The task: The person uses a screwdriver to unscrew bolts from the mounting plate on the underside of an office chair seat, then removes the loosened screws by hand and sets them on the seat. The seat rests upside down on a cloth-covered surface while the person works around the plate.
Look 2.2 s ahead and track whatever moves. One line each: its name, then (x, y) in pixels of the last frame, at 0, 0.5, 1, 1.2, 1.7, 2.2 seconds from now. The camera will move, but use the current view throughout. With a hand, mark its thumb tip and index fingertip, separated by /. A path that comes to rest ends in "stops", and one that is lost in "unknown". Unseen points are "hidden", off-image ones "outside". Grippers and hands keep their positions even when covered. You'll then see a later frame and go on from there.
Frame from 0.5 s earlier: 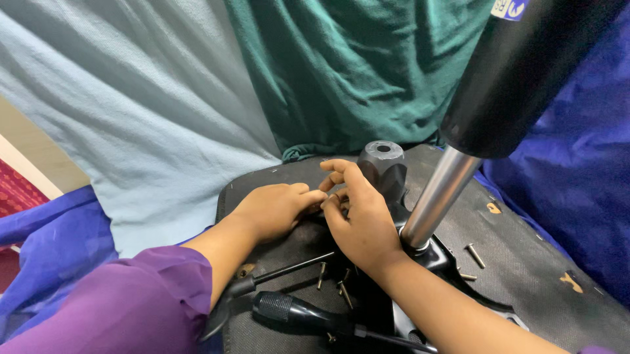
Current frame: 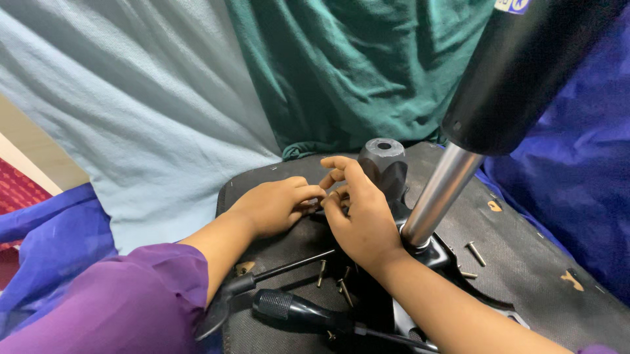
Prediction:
left hand: (303, 214)/(322, 198) (315, 209)/(321, 198) (313, 212)/(320, 203) (317, 210)/(307, 204) (316, 211)/(312, 203) (318, 210)/(325, 202)
right hand: (329, 200)/(325, 165) (328, 197)/(325, 163) (329, 199)/(325, 164) (329, 200)/(325, 166) (329, 200)/(324, 167) (340, 207)/(327, 175)

